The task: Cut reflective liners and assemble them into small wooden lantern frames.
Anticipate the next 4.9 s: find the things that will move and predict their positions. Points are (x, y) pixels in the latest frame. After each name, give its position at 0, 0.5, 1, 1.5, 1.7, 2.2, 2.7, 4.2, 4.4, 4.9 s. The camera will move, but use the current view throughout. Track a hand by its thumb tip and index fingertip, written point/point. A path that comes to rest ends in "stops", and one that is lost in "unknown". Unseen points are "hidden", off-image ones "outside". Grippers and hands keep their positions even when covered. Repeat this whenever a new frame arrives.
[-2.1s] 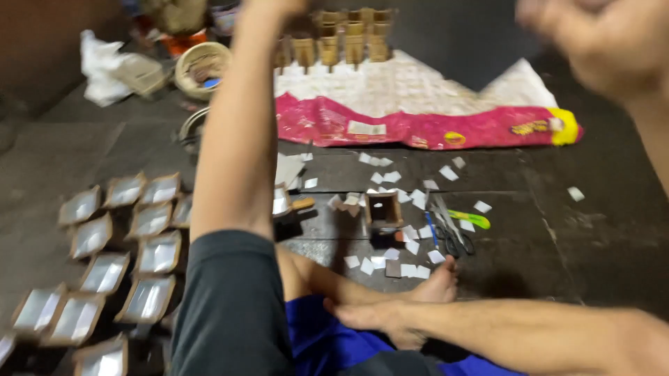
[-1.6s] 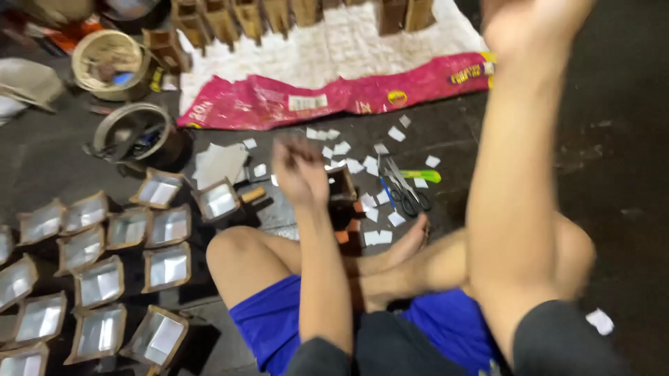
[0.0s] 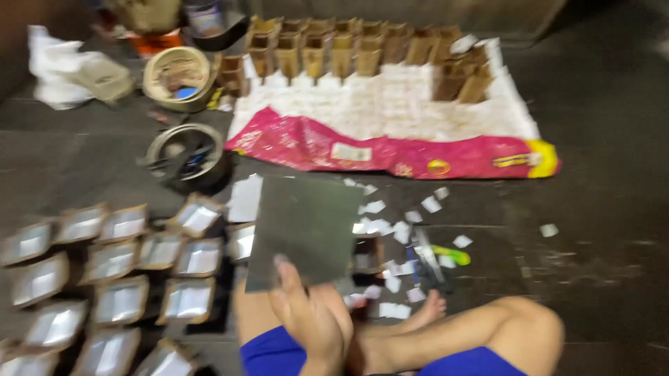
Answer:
reflective metal liner sheet: (303, 234) (512, 203) (527, 184) (541, 167) (505, 205) (358, 195) (341, 187) (359, 185) (358, 188) (351, 182)
black-handled scissors: (425, 255) (425, 255) (425, 255) (425, 255) (425, 255) (425, 255) (427, 253) (400, 239) (394, 250) (388, 260)
left hand: (280, 258)/(288, 235) (471, 224)/(470, 216) unknown
right hand: outside/(357, 370) (516, 215)/(520, 217) unknown

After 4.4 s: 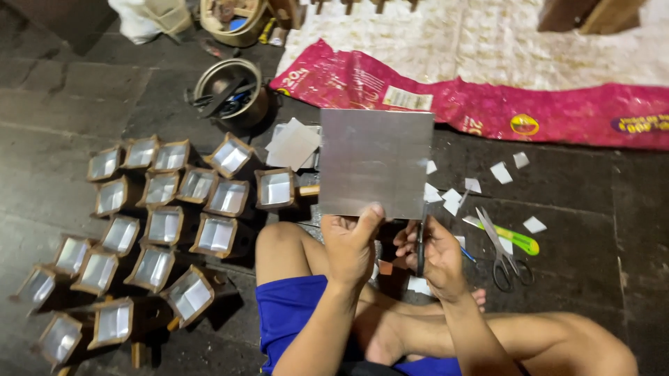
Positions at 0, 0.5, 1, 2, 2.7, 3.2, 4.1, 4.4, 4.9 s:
reflective metal liner sheet: (375, 164) (370, 155) (384, 166) (386, 163) (390, 161) (391, 159) (399, 162) stops
black-handled scissors: (421, 240) (409, 251) (411, 244) (412, 235) (415, 232) (419, 229) stops
left hand: (381, 203)/(365, 197) (368, 202)/(351, 199) (383, 204)/(376, 203) (384, 201)/(376, 200) (389, 201)/(381, 195) (394, 195)/(386, 192) (402, 198)/(395, 193) (400, 201)/(393, 194) (400, 204)/(394, 199)
right hand: (407, 259)/(411, 239) (405, 275)/(391, 260) (409, 269)/(394, 261) (406, 254)/(394, 254) (407, 250)/(397, 252) (410, 247)/(407, 261) (416, 247)/(409, 258) (412, 246)/(409, 258) (410, 244)/(412, 257)

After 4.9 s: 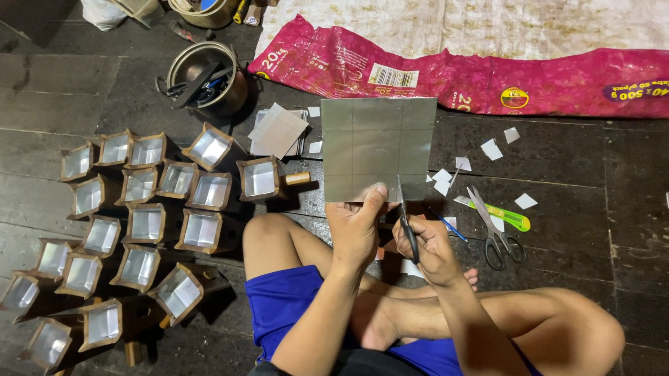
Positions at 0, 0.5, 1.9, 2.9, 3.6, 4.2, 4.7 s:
reflective metal liner sheet: (378, 149) (381, 148) (400, 135) (397, 134) (395, 134) (406, 140) (404, 139)
left hand: (384, 192)/(378, 186) (387, 192)/(377, 187) (378, 179)/(368, 157) (378, 179)/(371, 168) (380, 180)/(372, 169) (386, 184)/(379, 174) (384, 184)/(379, 175)

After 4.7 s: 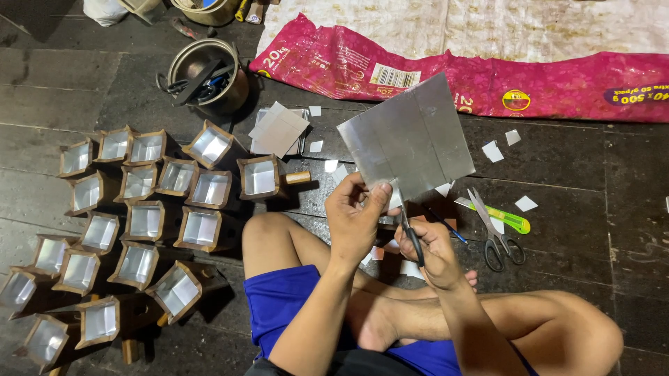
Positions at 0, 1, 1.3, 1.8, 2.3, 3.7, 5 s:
reflective metal liner sheet: (407, 141) (431, 181) (426, 181) (433, 194) (373, 148) (381, 146) (392, 143)
black-handled scissors: (408, 226) (470, 198) (470, 194) (479, 201) (441, 220) (412, 221) (418, 222)
left hand: (386, 186)/(381, 177) (403, 198)/(398, 177) (399, 209)/(403, 186) (426, 248)/(434, 226) (378, 168)/(368, 160) (377, 177)/(369, 175) (382, 175)/(376, 168)
right hand: (400, 238)/(400, 249) (443, 208)/(478, 201) (443, 204)/(470, 196) (453, 205)/(472, 198) (426, 230)/(428, 228) (406, 236)/(401, 245) (410, 236)/(412, 251)

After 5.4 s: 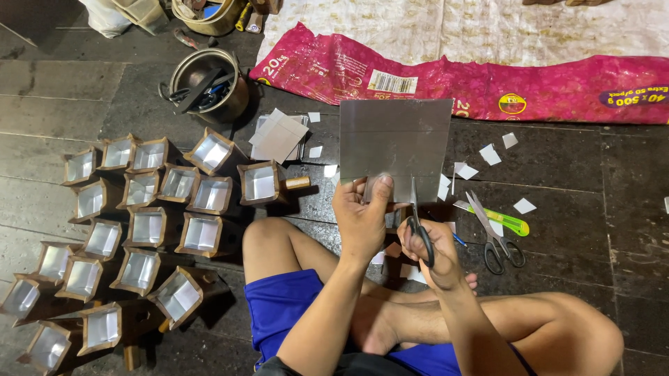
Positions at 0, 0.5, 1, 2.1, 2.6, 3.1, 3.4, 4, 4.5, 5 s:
reflective metal liner sheet: (394, 150) (386, 149) (380, 150) (415, 142) (419, 138) (415, 136) (421, 140) (421, 140) (416, 140) (433, 172)
black-handled scissors: (417, 222) (414, 221) (413, 224) (410, 233) (408, 227) (408, 227) (410, 227) (411, 226) (410, 228) (469, 205)
left hand: (388, 182)/(378, 175) (382, 180)/(370, 184) (396, 195)/(384, 191) (388, 184)/(367, 155) (390, 182)/(371, 152) (386, 182)/(368, 155) (390, 184)/(373, 157) (389, 184)/(372, 159) (388, 185)/(372, 165) (387, 186)/(378, 165)
right hand: (412, 235)/(407, 250) (405, 235)/(409, 251) (403, 239)/(409, 251) (407, 247)/(394, 257) (401, 240)/(396, 250) (399, 242)/(402, 255) (402, 241)/(401, 255) (405, 239)/(405, 253) (397, 236)/(403, 250) (446, 215)/(465, 202)

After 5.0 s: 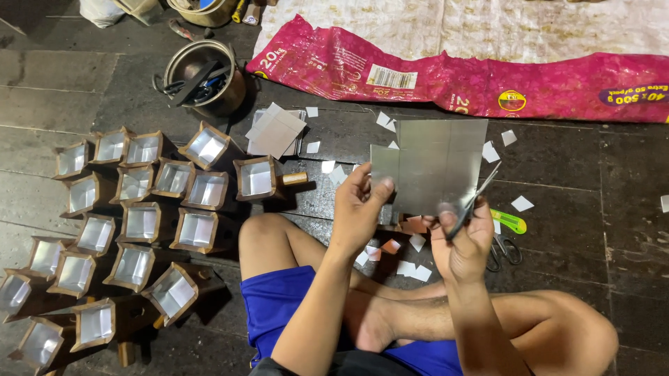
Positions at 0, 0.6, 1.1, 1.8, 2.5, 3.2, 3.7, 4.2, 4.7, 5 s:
reflective metal liner sheet: (434, 169) (366, 130) (392, 142) (396, 143) (395, 144) (394, 143) (401, 145) (401, 143) (398, 145) (372, 138)
black-handled scissors: (470, 204) (426, 224) (412, 223) (412, 220) (413, 222) (414, 220) (418, 220) (419, 218) (419, 223) (413, 234)
left hand: (387, 183)/(378, 162) (371, 168)/(369, 170) (386, 179)/(379, 176) (389, 179)/(384, 174) (387, 180)/(384, 175) (387, 181)/(384, 175) (396, 182)/(393, 177) (396, 181)/(393, 176) (396, 183)/(389, 178) (368, 176)/(351, 168)
right hand: (446, 213)/(465, 200) (415, 240)/(413, 234) (409, 238)/(399, 242) (407, 234)/(398, 240) (409, 234)/(405, 249) (404, 234)/(405, 248) (413, 232)/(409, 249) (411, 232)/(407, 240) (407, 235)/(411, 248) (415, 260)/(407, 260)

